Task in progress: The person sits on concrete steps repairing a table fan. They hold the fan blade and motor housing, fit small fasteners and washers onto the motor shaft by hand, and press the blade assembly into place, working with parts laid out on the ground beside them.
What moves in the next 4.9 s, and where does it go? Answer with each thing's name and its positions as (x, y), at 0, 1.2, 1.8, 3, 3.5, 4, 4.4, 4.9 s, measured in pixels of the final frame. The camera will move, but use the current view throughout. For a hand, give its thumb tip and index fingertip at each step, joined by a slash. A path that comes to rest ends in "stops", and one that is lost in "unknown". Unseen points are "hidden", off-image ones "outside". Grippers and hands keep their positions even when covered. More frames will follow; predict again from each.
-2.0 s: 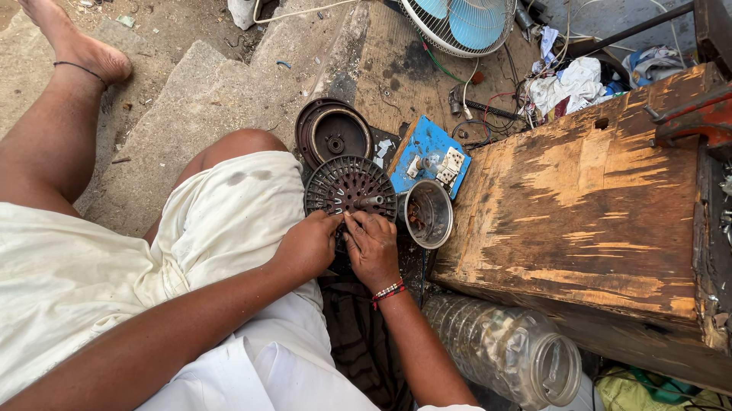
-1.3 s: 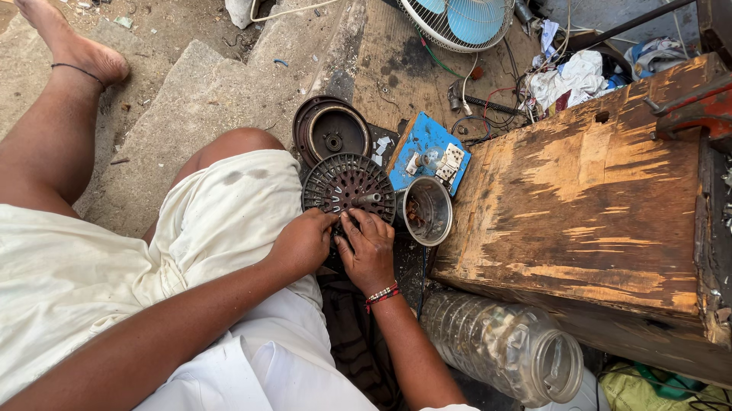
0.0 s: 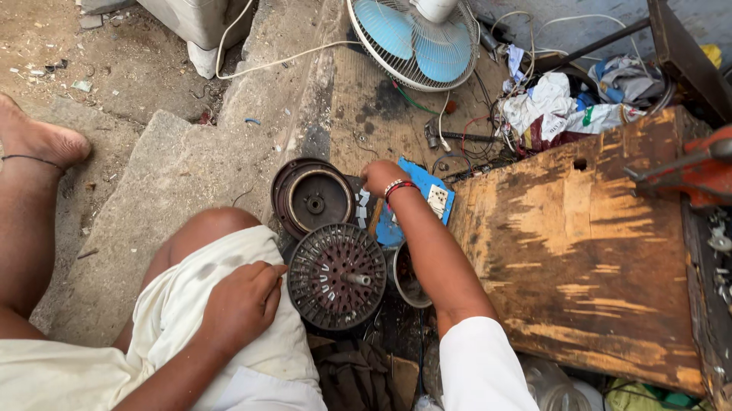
small white insulation paper piece: hidden (349, 179) (317, 279) (302, 316) (305, 322) (303, 325) (302, 322) (304, 337)
left hand: (280, 284)/(285, 271) (284, 271)/(285, 260) (315, 289)/(319, 284) (296, 318)/(294, 320) (299, 324)/(294, 321) (299, 324)/(298, 318) (298, 329)/(294, 328) (298, 337)/(297, 335)
right hand: (361, 187)/(359, 181) (349, 171)/(348, 165) (333, 279)/(333, 274) (312, 315)/(311, 311) (304, 323)/(304, 315) (311, 318)/(306, 317) (313, 324)/(310, 321) (309, 329)/(310, 325)

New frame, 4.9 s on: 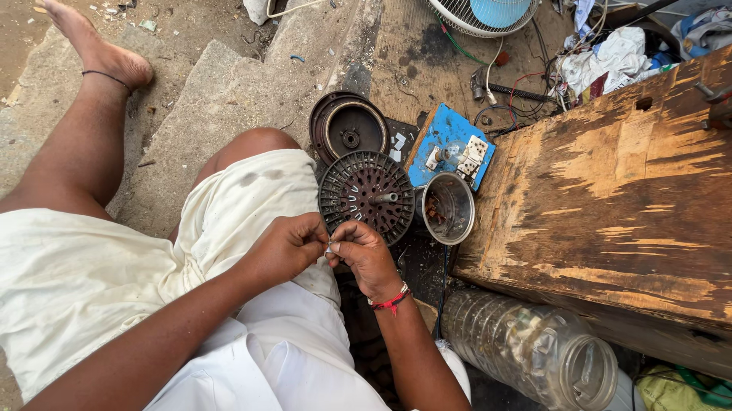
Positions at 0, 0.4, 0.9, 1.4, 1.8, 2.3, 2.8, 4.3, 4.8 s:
small white insulation paper piece: (329, 249) (329, 249) (336, 255) (335, 256) (335, 258) (344, 257) (334, 256) (332, 252) (340, 254)
left hand: (324, 246)/(323, 244) (320, 248)/(318, 242) (327, 258)/(330, 253) (331, 262)/(330, 259) (328, 263)/(328, 258) (336, 266)/(340, 256) (330, 257)/(329, 256) (324, 251)/(327, 250) (332, 253)/(333, 250)
right hand: (335, 244)/(336, 240) (337, 260)/(334, 244) (343, 257)/(342, 249) (344, 260)/(341, 251) (341, 262)/(340, 252) (349, 264)/(348, 250) (339, 262)/(339, 250) (339, 252)/(339, 246) (345, 268)/(345, 251)

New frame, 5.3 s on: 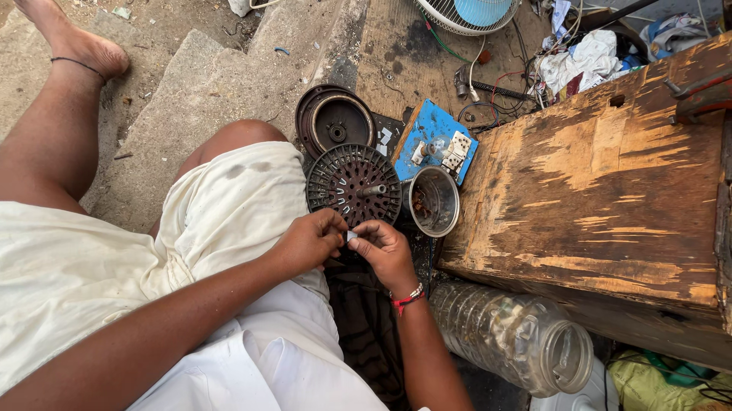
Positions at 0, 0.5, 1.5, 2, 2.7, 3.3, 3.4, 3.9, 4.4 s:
left hand: (337, 236)/(342, 229) (347, 217)/(350, 214) (349, 217)/(347, 215) (347, 214)/(346, 210) (345, 218)/(348, 215) (345, 217)/(348, 214) (344, 218)/(348, 214) (342, 220)/(346, 216) (340, 236)/(349, 219)
right hand: (354, 240)/(355, 232) (360, 221)/(359, 208) (360, 221)/(357, 208) (358, 219)/(357, 209) (357, 221)/(357, 210) (359, 221)/(360, 213) (359, 221)/(360, 213) (357, 220)/(354, 212) (353, 235)/(358, 209)

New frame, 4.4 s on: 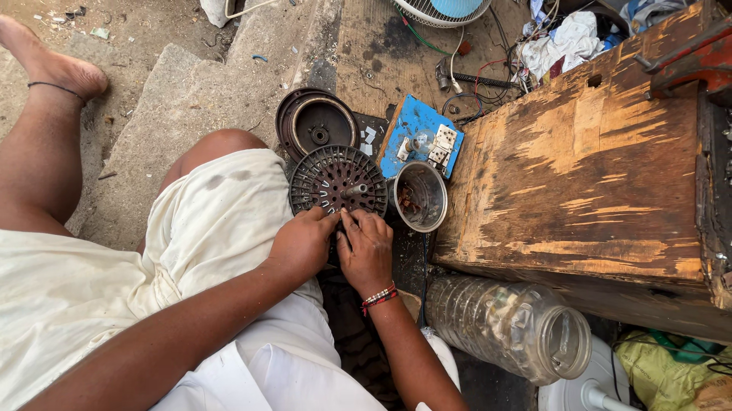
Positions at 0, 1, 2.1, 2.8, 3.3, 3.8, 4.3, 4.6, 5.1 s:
small white insulation paper piece: hidden hidden hidden hidden (375, 89) (323, 193) (300, 227) (294, 237) (291, 232)
left hand: (327, 238)/(335, 220) (335, 217)/(328, 214) (299, 212)/(294, 206) (296, 200)/(290, 195) (293, 192)/(289, 187) (317, 186)/(320, 187) (296, 224)/(295, 222) (285, 236)/(283, 235) (284, 235)/(286, 230)
right hand: (340, 236)/(343, 209) (344, 217)/(351, 217) (376, 110)/(377, 105) (368, 124)/(369, 123) (373, 92)/(377, 89) (332, 189)/(329, 189) (302, 224)/(303, 221) (300, 233)/(299, 229) (298, 236)/(296, 229)

